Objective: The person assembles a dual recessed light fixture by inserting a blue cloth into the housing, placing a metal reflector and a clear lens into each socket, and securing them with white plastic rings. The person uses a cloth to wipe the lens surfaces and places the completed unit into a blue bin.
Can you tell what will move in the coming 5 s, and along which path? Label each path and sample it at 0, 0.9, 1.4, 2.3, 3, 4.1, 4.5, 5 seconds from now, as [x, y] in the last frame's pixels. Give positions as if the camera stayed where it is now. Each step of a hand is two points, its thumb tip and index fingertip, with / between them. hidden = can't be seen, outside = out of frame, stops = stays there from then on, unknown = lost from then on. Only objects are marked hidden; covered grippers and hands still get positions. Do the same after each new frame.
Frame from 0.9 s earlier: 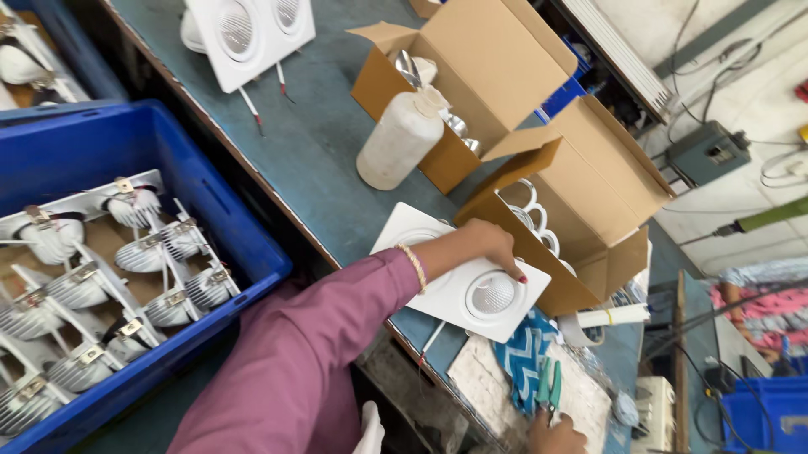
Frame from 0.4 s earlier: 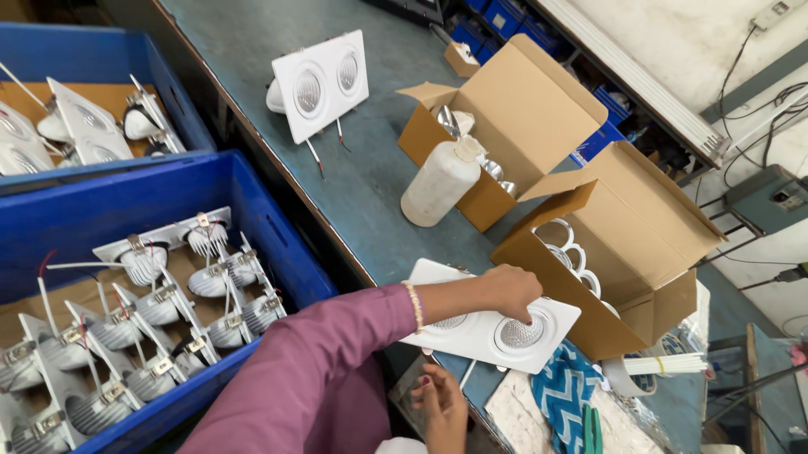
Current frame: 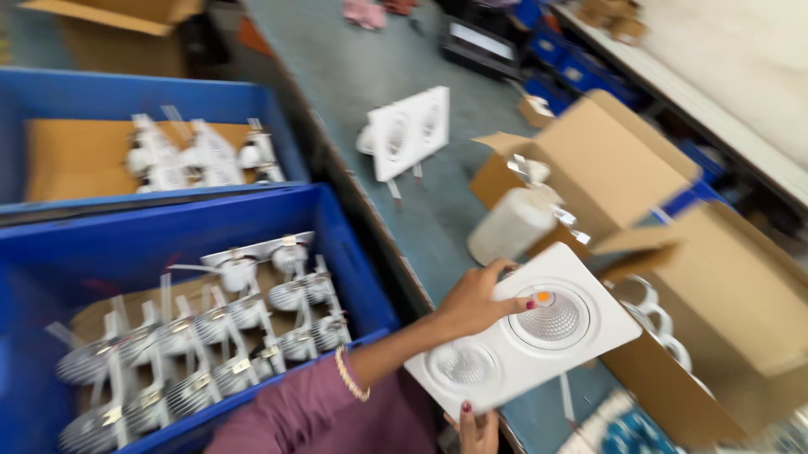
white dual recessed light fixture: [518, 335] [185, 263] [78, 115] [103, 159] [104, 158] [104, 158] [115, 159] [120, 165]
left hand: [529, 306]/[514, 270] [170, 266]/[160, 243] [55, 102]/[40, 85] [84, 152]/[65, 139] [223, 173]/[210, 170] [188, 172]/[189, 160] [173, 151]/[152, 134] [126, 178]/[123, 155]
right hand: [471, 401]/[476, 389] [400, 230]/[413, 217] [386, 215]/[407, 196] [382, 206]/[400, 188] [382, 215]/[403, 196] [393, 226]/[409, 206] [397, 227]/[412, 207] [389, 215]/[407, 200]

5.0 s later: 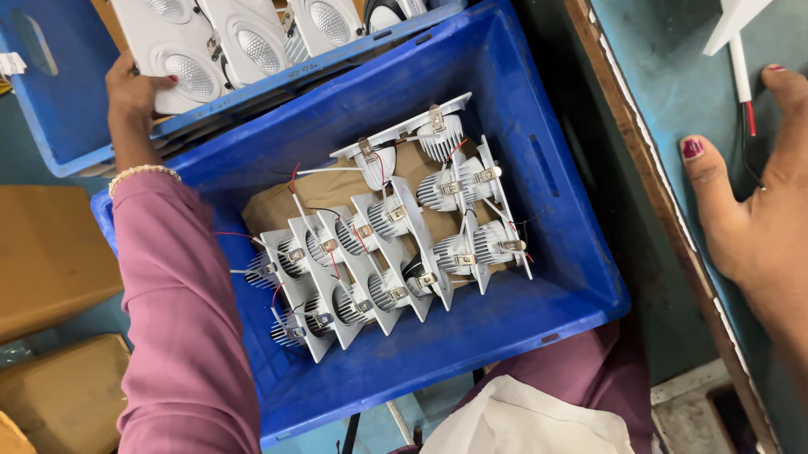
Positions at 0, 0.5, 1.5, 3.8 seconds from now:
left hand: [189, 68]/[165, 24] [183, 46]/[141, 10] outside [395, 101]/[400, 112]
right hand: [688, 146]/[770, 88] [690, 144]/[779, 77] [724, 118]/[792, 73] unknown

